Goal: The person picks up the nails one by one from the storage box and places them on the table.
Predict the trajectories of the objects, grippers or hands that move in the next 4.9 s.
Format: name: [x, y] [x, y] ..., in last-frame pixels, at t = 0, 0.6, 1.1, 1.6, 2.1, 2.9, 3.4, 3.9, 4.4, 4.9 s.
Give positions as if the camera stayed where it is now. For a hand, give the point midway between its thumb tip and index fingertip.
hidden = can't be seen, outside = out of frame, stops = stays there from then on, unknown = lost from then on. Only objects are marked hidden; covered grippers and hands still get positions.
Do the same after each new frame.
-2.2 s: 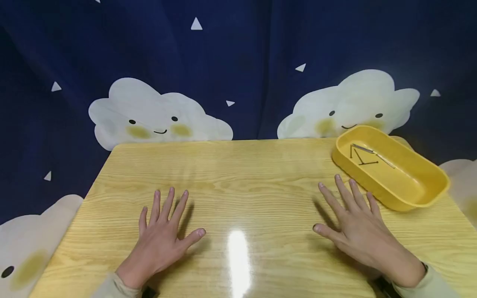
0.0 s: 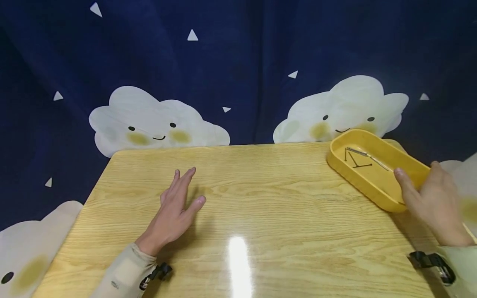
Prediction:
yellow plastic storage box: [380, 170] [381, 169] [380, 169] [372, 170] [364, 171] [341, 172] [321, 173] [298, 175] [281, 177] [265, 181]
thin metal nail: [346, 155] [346, 154] [343, 155] [333, 158] [324, 162] [303, 168] [284, 172] [265, 177] [249, 182] [236, 189]
left hand: [201, 182] [207, 180] [211, 178] [215, 177] unknown
right hand: [422, 168] [426, 173] [429, 183] unknown

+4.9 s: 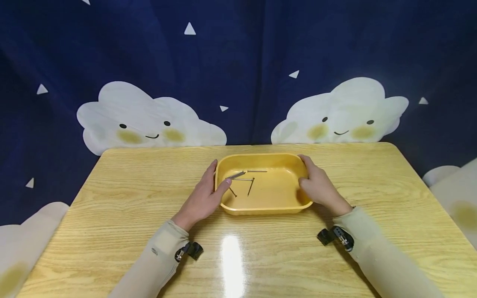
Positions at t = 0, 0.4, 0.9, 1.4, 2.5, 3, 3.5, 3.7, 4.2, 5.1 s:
yellow plastic storage box: [264, 184] [257, 185] [254, 187] [254, 188] [255, 191] [254, 192] [251, 193] stops
thin metal nail: [233, 191] [225, 191] [223, 192] [223, 192] [222, 196] [222, 196] [219, 197] stops
left hand: [224, 168] [217, 173] [212, 177] [211, 179] [211, 181] stops
right hand: [303, 165] [297, 166] [294, 168] [294, 169] [295, 173] stops

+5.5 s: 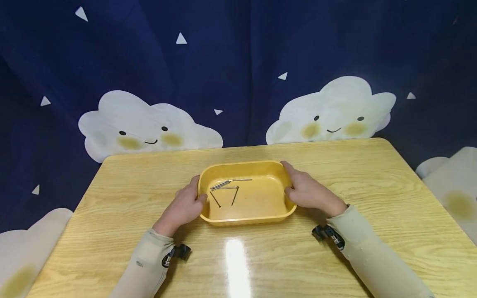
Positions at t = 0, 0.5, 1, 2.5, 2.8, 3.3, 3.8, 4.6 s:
left hand: [206, 184] [206, 184] [206, 185] [214, 187] [221, 193] [224, 199] [226, 204] [225, 204]
right hand: [287, 173] [288, 176] [291, 180] stops

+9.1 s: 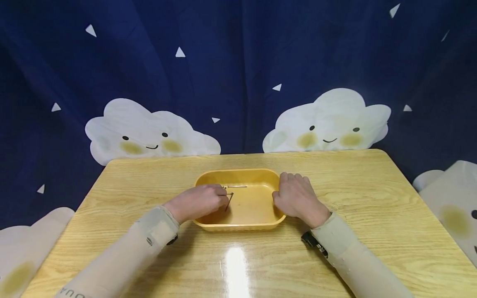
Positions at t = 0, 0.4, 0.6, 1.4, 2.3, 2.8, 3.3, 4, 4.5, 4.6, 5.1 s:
left hand: [222, 204] [221, 203] [221, 201] [210, 191] [192, 191] [187, 193] [179, 196] [173, 202] [176, 205] stops

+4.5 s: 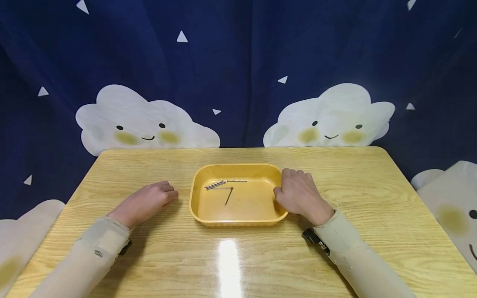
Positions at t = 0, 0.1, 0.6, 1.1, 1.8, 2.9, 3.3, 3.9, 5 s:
left hand: [175, 201] [175, 201] [173, 200] [173, 199] [167, 196] [177, 192] [184, 191] [195, 190] [221, 197]

